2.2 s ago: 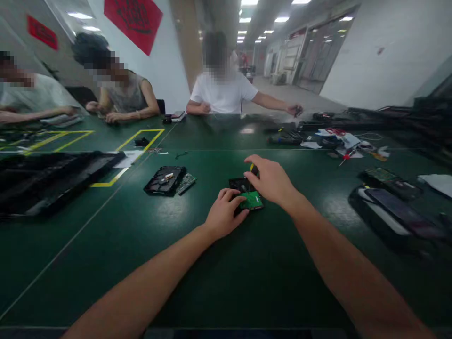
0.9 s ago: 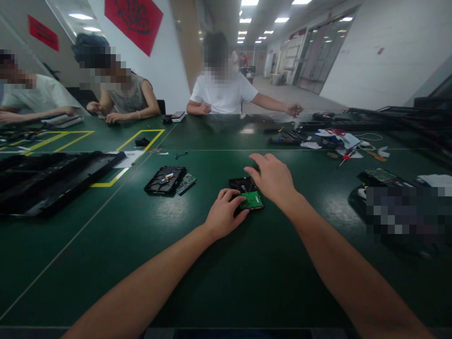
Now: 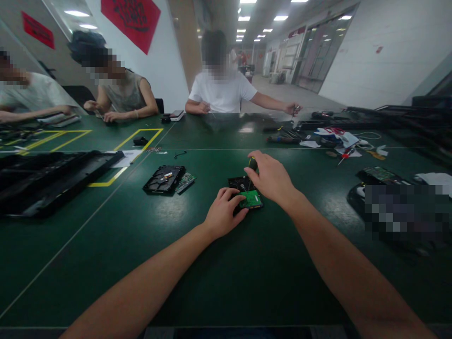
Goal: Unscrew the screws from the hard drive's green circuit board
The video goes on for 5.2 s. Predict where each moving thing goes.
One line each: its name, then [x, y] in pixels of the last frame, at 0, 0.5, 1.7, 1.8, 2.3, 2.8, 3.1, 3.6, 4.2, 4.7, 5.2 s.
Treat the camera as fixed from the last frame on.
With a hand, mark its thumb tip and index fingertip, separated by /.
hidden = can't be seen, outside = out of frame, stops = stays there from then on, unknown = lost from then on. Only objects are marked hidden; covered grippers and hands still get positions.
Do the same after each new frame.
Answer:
right hand: [249, 167]/[249, 158] [250, 163]/[252, 157] [249, 162]/[247, 159] [250, 161]/[248, 160] [245, 164]/[248, 164] [245, 162]/[246, 165] [248, 161]/[247, 163] [246, 164]/[242, 163] [246, 165]/[249, 164] [246, 162]/[243, 166] [248, 163]/[247, 162]

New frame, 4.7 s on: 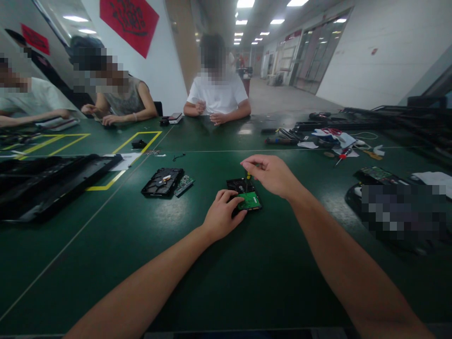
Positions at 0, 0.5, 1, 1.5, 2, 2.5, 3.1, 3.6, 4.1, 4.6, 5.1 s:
yellow and black screwdriver: [248, 178] [248, 177] [248, 177] [247, 178] [250, 177] [248, 178] [249, 179] [249, 177] [249, 177] [258, 166] [284, 157]
right hand: [243, 164]/[241, 168] [246, 165]/[245, 164] [245, 167]/[244, 164] [243, 166]/[242, 169] [244, 164]/[245, 167] [243, 165]/[245, 168] [244, 165]/[243, 167] [245, 166]/[244, 165] [245, 167]/[245, 166] [256, 154]/[257, 152] [282, 134]/[281, 137]

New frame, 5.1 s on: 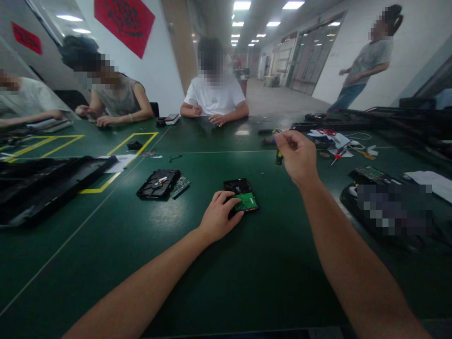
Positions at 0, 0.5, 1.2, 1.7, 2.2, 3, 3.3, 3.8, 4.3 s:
yellow and black screwdriver: [279, 157] [284, 184] [285, 189] [287, 190] [286, 190] [286, 192] [285, 192] [284, 192] [289, 193]
left hand: [241, 211]/[242, 200] [241, 212]/[242, 199] [243, 214]/[240, 193] [246, 217]/[241, 190] [249, 217]/[240, 187] [246, 210]/[237, 184] [245, 210]/[237, 184] [245, 212]/[237, 184] [244, 208]/[234, 179]
right hand: [277, 134]/[276, 138] [267, 175]/[265, 171] [267, 181]/[266, 182] [266, 183]/[266, 184] [267, 185]/[266, 186] [266, 186]/[266, 188] [266, 185]/[266, 187] [265, 186]/[264, 188] [270, 187]/[270, 188]

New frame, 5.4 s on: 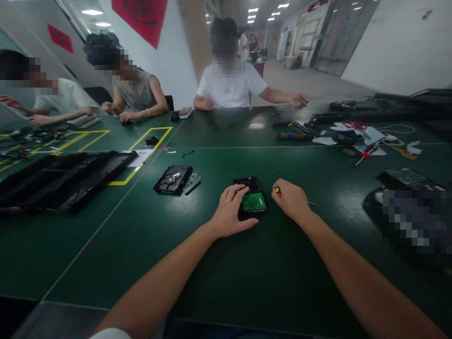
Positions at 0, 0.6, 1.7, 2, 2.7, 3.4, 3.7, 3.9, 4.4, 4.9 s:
yellow and black screwdriver: [292, 196] [285, 201] [288, 200] [290, 204] [297, 215] [291, 212] [291, 212] [290, 212] [291, 213] [288, 217]
left hand: [256, 221]/[252, 188] [256, 216]/[250, 186] [256, 218]/[249, 189] [256, 219]/[250, 189] [258, 222]/[255, 194] [259, 221]/[254, 193] [259, 221]/[253, 195] [259, 221]/[254, 192] [257, 210]/[254, 184] [246, 194]/[237, 175]
right hand: [275, 190]/[274, 189] [266, 191]/[263, 191] [275, 191]/[270, 189] [277, 193]/[273, 192] [272, 198]/[276, 200] [267, 197]/[268, 197] [267, 197]/[267, 198] [267, 197]/[267, 197] [266, 197]/[267, 197] [265, 189]/[265, 192]

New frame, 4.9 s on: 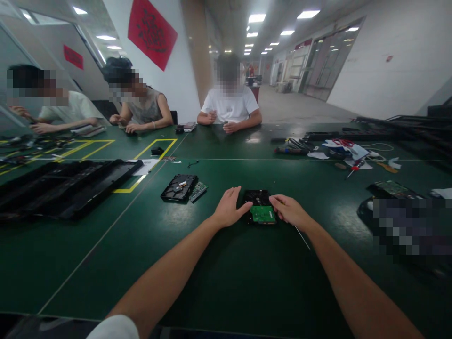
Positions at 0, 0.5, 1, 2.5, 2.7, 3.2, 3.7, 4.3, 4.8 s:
yellow and black screwdriver: [292, 222] [278, 214] [275, 204] [278, 207] stops
left hand: [252, 200]/[242, 184] [258, 229]/[248, 193] [257, 226]/[250, 197] [256, 226]/[250, 198] unknown
right hand: [269, 197]/[269, 199] [268, 187]/[268, 188] [271, 192]/[276, 189] [260, 200]/[262, 202] stops

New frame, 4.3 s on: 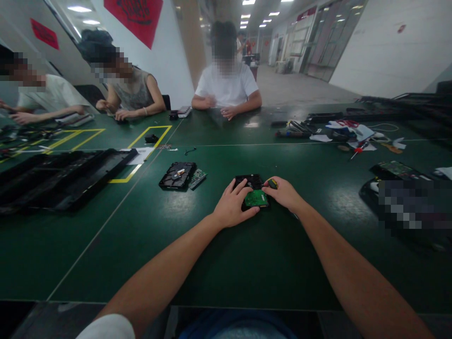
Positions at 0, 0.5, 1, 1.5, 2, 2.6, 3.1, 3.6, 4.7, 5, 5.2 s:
yellow and black screwdriver: [280, 193] [281, 193] [281, 195] [282, 194] [284, 168] [276, 170] [273, 173] [274, 173] [270, 175] stops
right hand: [262, 188]/[264, 186] [262, 187]/[264, 186] [263, 188]/[264, 186] [265, 183]/[266, 184] [279, 170]/[290, 154] [273, 174]/[283, 155] [272, 175]/[280, 157] [273, 175]/[281, 156] [269, 179]/[274, 158] stops

